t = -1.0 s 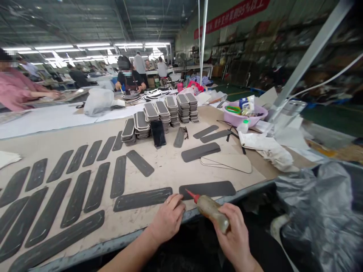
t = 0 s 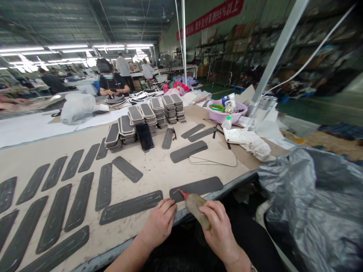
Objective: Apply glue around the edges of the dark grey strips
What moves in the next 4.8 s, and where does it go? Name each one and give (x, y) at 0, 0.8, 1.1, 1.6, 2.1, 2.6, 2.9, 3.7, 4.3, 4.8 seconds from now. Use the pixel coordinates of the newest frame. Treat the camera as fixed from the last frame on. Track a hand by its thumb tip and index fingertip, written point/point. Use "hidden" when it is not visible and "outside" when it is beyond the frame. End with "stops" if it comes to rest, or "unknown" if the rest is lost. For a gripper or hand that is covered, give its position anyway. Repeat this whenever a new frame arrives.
glue squeeze bottle with red nozzle: (197, 209) (233, 200) (221, 205) (191, 209) (202, 219) (242, 209) (229, 211) (241, 203) (232, 201) (253, 205)
right hand: (209, 216)/(199, 210) (234, 203)/(238, 199) (222, 209)/(229, 204) (198, 215)/(196, 208) (209, 224)/(207, 217) (242, 213)/(249, 208) (229, 216)/(236, 210) (242, 206)/(249, 202) (230, 210)/(241, 203) (255, 211)/(260, 206)

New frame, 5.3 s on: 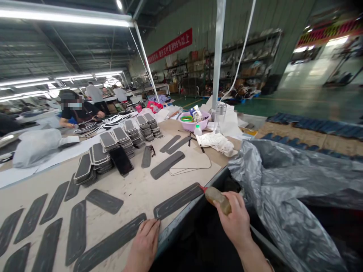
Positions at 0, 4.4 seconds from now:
dark grey rounded strip: (178, 201) (201, 163)
left hand: (155, 231)/(161, 223) (195, 177)/(196, 170)

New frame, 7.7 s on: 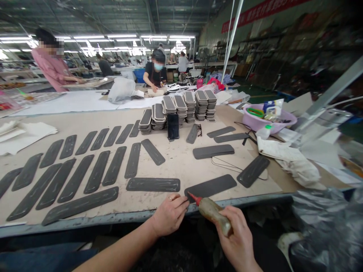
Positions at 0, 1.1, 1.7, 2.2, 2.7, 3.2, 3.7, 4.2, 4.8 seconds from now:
glue squeeze bottle with red nozzle: (213, 213) (221, 211) (244, 199) (253, 205) (245, 218) (221, 218) (219, 213) (212, 220) (236, 223)
right hand: (218, 218)/(219, 214) (231, 220)/(226, 214) (248, 205)/(251, 201) (255, 208)/(261, 206) (246, 221)/(254, 219) (222, 225)/(227, 219) (221, 219)/(226, 212) (215, 225)/(218, 218) (237, 228)/(244, 223)

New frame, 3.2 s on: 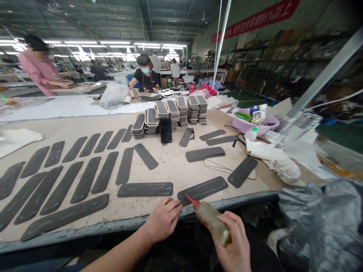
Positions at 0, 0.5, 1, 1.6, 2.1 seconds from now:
glue squeeze bottle with red nozzle: (211, 219) (210, 214) (203, 221) (226, 223) (207, 226)
right hand: (213, 226)/(217, 219) (212, 220)/(216, 213) (206, 226)/(209, 219) (227, 228)/(233, 222) (213, 231)/(215, 224)

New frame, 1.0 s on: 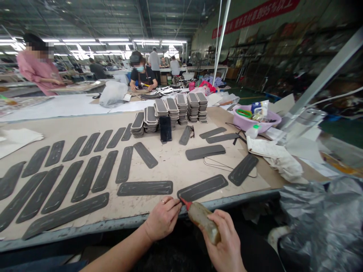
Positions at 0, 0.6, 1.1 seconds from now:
glue squeeze bottle with red nozzle: (202, 220) (226, 221) (206, 225)
right hand: (205, 225)/(208, 218) (227, 226)/(233, 221) (212, 230)/(215, 222)

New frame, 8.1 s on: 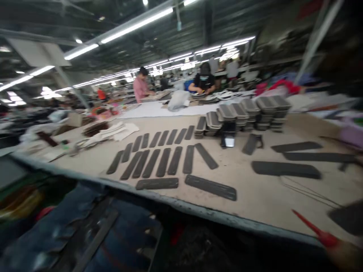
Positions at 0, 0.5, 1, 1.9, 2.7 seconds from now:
dark grey rounded strip: (286, 169) (286, 169) (286, 169) (284, 167) (291, 161)

